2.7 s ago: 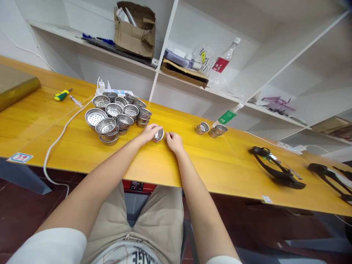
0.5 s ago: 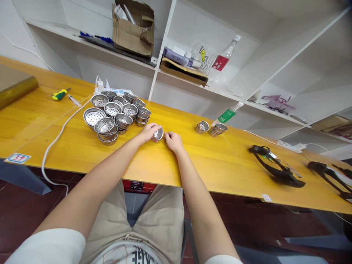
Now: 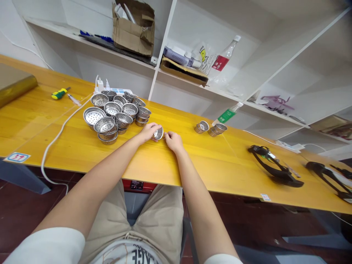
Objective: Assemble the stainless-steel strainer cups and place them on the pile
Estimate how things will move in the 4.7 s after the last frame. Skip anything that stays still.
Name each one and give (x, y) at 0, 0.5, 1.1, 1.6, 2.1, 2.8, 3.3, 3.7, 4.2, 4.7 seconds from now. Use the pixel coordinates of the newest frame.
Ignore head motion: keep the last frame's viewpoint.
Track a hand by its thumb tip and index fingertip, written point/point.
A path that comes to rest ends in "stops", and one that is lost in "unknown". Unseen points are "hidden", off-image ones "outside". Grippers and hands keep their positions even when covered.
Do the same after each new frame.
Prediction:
left hand: (162, 126)/(161, 128) (162, 126)/(161, 128) (162, 126)/(161, 128) (161, 122)/(159, 128) (157, 123)/(156, 127) (161, 121)/(163, 128) (162, 137)/(162, 126) (157, 133)/(160, 123) stops
right hand: (165, 133)/(165, 139) (165, 133)/(165, 139) (165, 133)/(165, 139) (173, 125)/(172, 136) (170, 124)/(167, 135) (164, 128)/(165, 137) (167, 131)/(164, 136) (172, 134)/(169, 132) (196, 132)/(199, 129) (197, 132)/(197, 131)

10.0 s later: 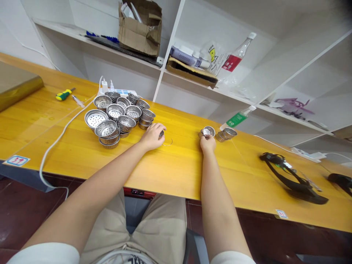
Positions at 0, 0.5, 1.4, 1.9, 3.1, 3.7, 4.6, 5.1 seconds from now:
perforated steel strainer cup: (208, 132) (209, 132) (209, 133) (208, 133) (169, 130) (167, 132) (165, 131) (165, 135)
left hand: (163, 136)/(167, 131) (162, 136)/(166, 132) (162, 136)/(166, 132) (162, 135)/(166, 131) (165, 137)/(167, 119) (166, 137)/(169, 125) (165, 138)/(167, 125) (165, 140)/(168, 130)
right hand: (202, 138)/(203, 135) (202, 137)/(203, 135) (202, 138)/(203, 135) (202, 137)/(203, 135) (169, 141)/(167, 136) (169, 138)/(166, 131) (163, 139)/(166, 139) (162, 137)/(168, 143)

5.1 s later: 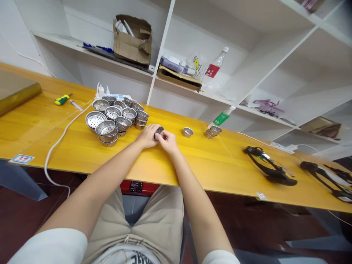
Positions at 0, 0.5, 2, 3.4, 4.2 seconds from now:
perforated steel strainer cup: (158, 133) (159, 135) (160, 135) (157, 129) (153, 127)
perforated steel strainer cup: (159, 133) (160, 134) (161, 134) (158, 128) (154, 126)
left hand: (160, 138)/(162, 129) (159, 139)/(163, 130) (161, 139)/(163, 131) (157, 135)/(157, 120) (156, 132)/(156, 126)
right hand: (156, 134)/(162, 140) (157, 135)/(162, 140) (159, 133)/(166, 140) (169, 133)/(167, 139) (170, 133)/(169, 139)

